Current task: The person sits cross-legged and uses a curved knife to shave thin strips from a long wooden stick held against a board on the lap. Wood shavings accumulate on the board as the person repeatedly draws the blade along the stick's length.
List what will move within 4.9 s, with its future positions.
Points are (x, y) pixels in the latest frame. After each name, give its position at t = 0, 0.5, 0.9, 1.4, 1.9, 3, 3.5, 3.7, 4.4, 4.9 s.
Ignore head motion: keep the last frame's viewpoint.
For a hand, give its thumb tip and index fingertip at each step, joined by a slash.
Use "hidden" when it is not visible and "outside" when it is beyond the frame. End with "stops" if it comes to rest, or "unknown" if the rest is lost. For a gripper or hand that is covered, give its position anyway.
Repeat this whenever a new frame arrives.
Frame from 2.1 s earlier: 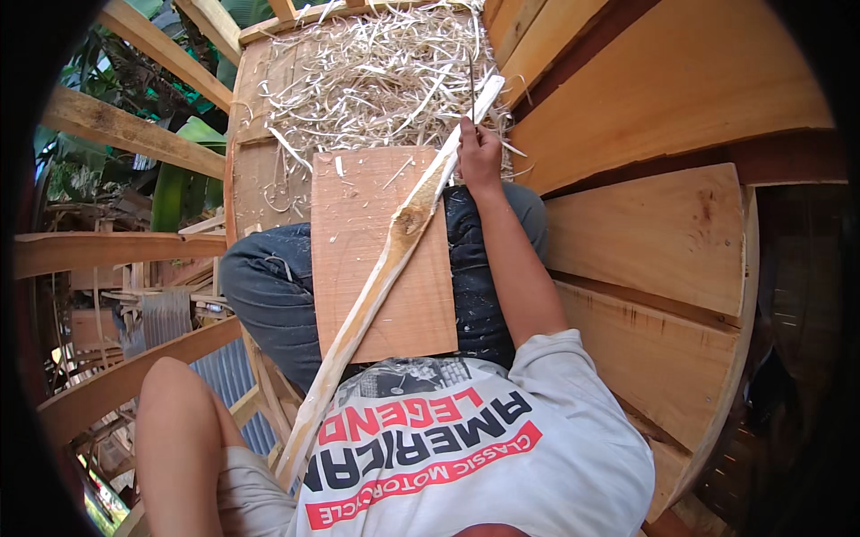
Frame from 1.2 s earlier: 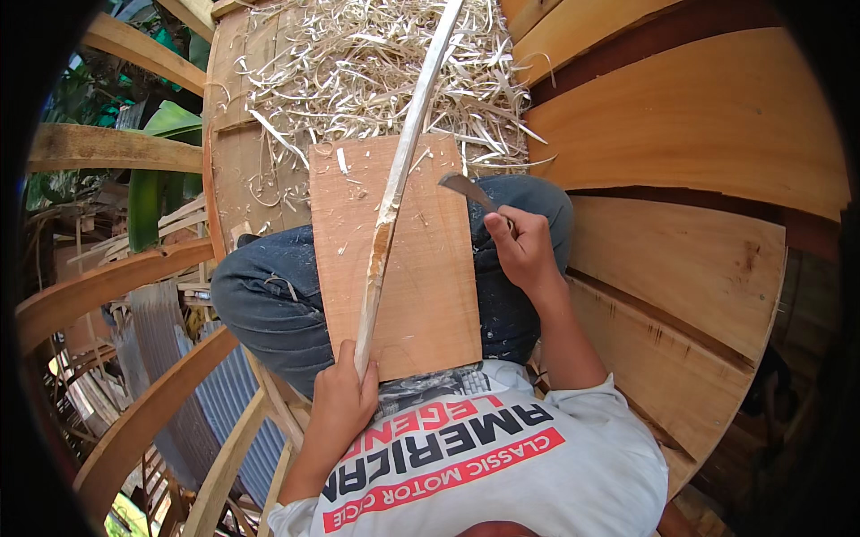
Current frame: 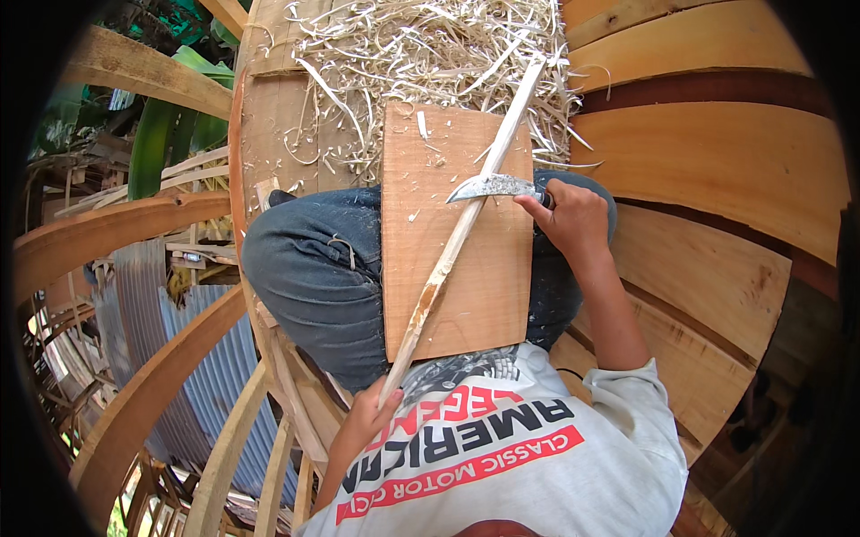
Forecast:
long wooden stick: (465, 226) (463, 224) (461, 225) (463, 220) (470, 220) (472, 223) (468, 219) (466, 220) (459, 214) (445, 221)
curved knife: (508, 187) (540, 136) (580, 165) (551, 153) (553, 134) (551, 125) (552, 115) (552, 111) (553, 113) (508, 147)
right hand: (515, 200)/(558, 211) (547, 153)/(582, 171) (578, 195)/(591, 209) (552, 195)/(565, 190) (551, 177)/(565, 181) (555, 159)/(563, 164) (551, 154)/(562, 158) (544, 152)/(554, 157) (538, 160)/(551, 163) (519, 179)/(529, 178)

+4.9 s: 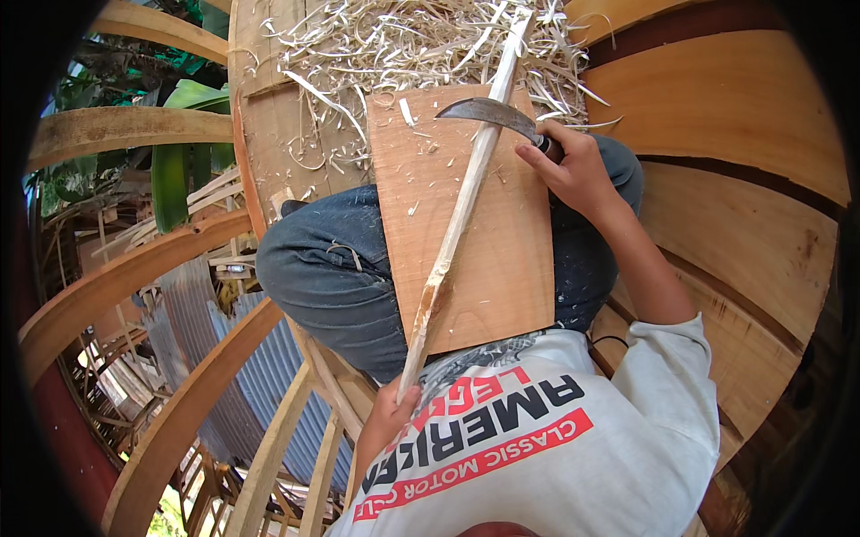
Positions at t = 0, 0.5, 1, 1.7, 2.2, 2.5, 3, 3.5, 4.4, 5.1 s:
long wooden stick: (465, 201) (455, 200) (437, 184) (436, 182) (462, 217) (474, 197) (468, 206) (464, 197) (452, 172) (467, 174)
curved knife: (508, 117) (541, 70) (544, 56) (544, 46) (539, 54) (525, 87) (527, 95) (538, 85) (482, 105) (495, 83)
left hand: (416, 387)/(420, 390) (409, 389)/(415, 391) (405, 386)/(413, 395) (406, 378)/(408, 396) (420, 370)/(421, 382) (429, 361)/(430, 374) (432, 355)/(433, 371) (429, 357)/(433, 371) (415, 367)/(413, 385) (416, 364)/(416, 379)
right hand: (524, 149)/(538, 146) (560, 122)/(560, 130) (556, 111)/(549, 116) (553, 102)/(545, 108) (558, 111)/(547, 102) (564, 114)/(556, 101) (571, 120)/(559, 100) (572, 103)/(564, 92) (536, 116)/(536, 98) (537, 110)/(539, 95)

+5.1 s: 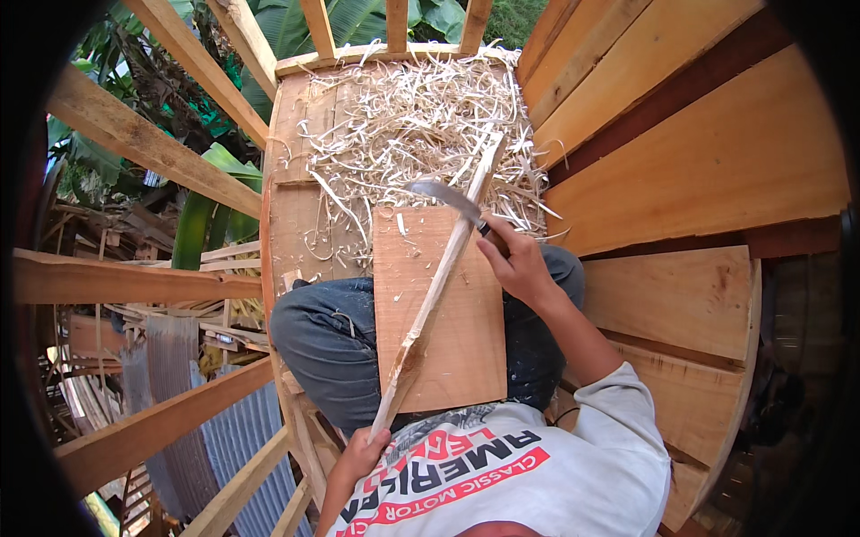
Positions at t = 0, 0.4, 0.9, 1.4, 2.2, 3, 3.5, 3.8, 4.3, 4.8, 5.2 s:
long wooden stick: (441, 278) (442, 278) (436, 282) (438, 289) (438, 293) (434, 296) (427, 290) (417, 297) (439, 306) (419, 291) (411, 291)
curved knife: (462, 205) (490, 190) (473, 208) (510, 169) (482, 206) (520, 243) (427, 331) (430, 312) (491, 237) (451, 292) (431, 319)
right hand: (491, 226)/(494, 214) (504, 225)/(510, 215) (503, 225)/(506, 215) (502, 222)/(507, 212) (513, 214)/(520, 206) (518, 278)/(517, 284) (445, 347)/(473, 341) (444, 319)/(478, 309) (493, 257)/(519, 263) (463, 296)/(498, 285) (449, 320)/(477, 313)

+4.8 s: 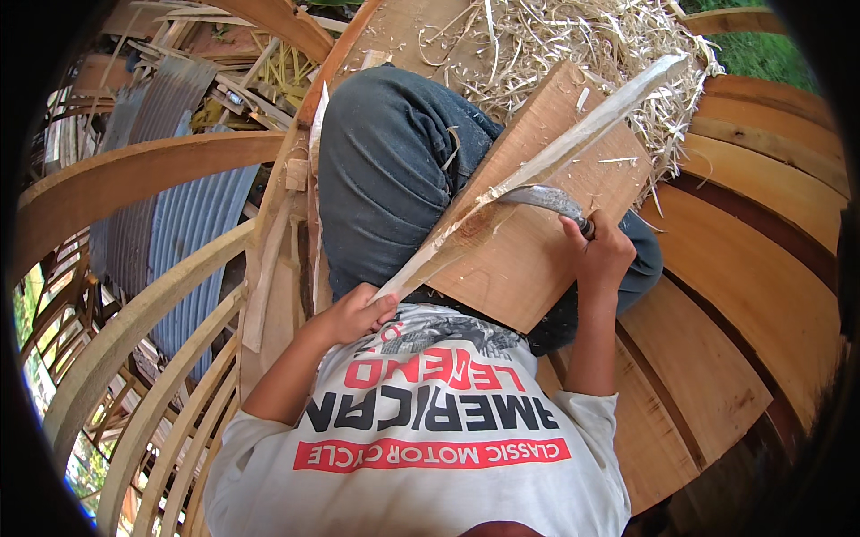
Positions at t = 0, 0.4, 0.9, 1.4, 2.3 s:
long wooden stick: (524, 175) (525, 170) (514, 146) (517, 142) (503, 143)
curved knife: (551, 200) (516, 211) (554, 167) (566, 165) (620, 62)
left hand: (396, 293)/(377, 323) (399, 283)/(377, 313) (398, 274)/(382, 307) (388, 276)/(378, 312) (388, 276)/(375, 313)
right hand: (562, 214)/(596, 232) (537, 228)/(564, 241) (560, 190)/(585, 211) (584, 180)/(607, 212) (617, 85)/(624, 128)

